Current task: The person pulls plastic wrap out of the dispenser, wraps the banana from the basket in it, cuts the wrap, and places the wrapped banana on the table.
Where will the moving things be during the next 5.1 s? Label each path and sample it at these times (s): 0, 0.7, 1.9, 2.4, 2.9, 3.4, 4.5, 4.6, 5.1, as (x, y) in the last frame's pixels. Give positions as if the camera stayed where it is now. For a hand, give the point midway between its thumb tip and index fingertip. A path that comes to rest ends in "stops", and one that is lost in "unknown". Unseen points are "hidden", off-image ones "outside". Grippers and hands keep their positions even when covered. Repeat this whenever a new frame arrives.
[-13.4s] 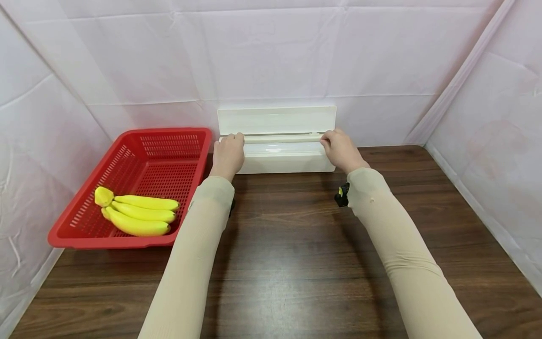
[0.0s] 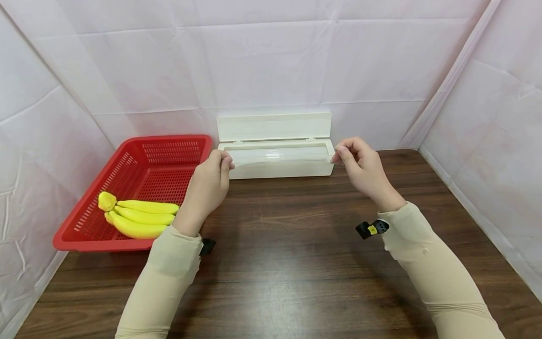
clear plastic wrap: (278, 158) (278, 163) (278, 173) (279, 177) (279, 182) (278, 185) (277, 192) stops
left hand: (235, 161) (234, 168) (237, 187) (238, 194) (239, 202) (240, 208) (242, 219) (242, 220) (243, 224)
right hand: (338, 151) (337, 161) (335, 177) (333, 184) (332, 191) (331, 197) (328, 209) stops

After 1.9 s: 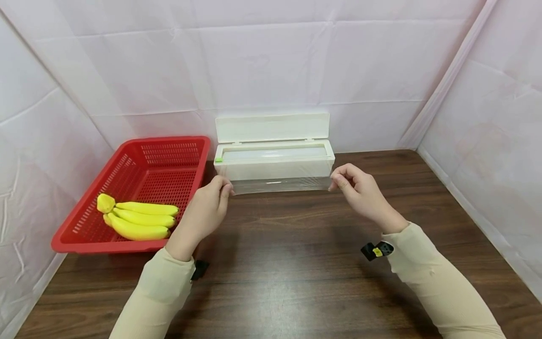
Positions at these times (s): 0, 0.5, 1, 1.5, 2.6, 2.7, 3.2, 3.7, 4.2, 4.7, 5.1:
clear plastic wrap: (277, 174) (278, 178) (277, 182) (277, 186) (276, 192) (276, 193) (276, 196) (277, 198) (278, 199) stops
left hand: (236, 188) (237, 196) (238, 203) (239, 209) (241, 220) (241, 221) (242, 225) (242, 229) (243, 232) (243, 234) (243, 236)
right hand: (333, 177) (332, 184) (330, 192) (330, 198) (327, 209) (326, 210) (325, 213) (325, 216) (326, 219) (326, 223) (326, 226)

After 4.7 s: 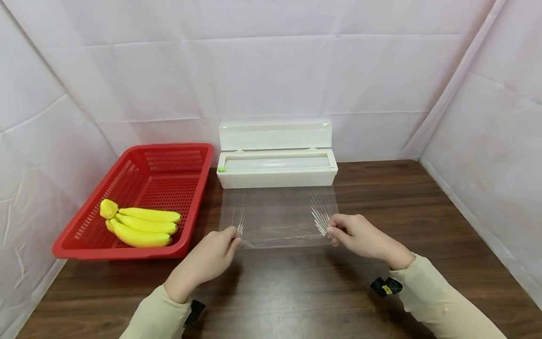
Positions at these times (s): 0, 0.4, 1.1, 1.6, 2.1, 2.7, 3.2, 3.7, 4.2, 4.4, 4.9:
clear plastic wrap: (280, 208) (281, 210) (280, 213) (280, 215) (280, 215) (280, 218) (280, 219) stops
left hand: (245, 242) (244, 244) (245, 250) (245, 252) (244, 255) (244, 258) (244, 260) (244, 262) (247, 265) stops
right hand: (328, 231) (328, 235) (328, 241) (328, 243) (327, 248) (327, 253) (328, 256) (328, 257) (328, 261) stops

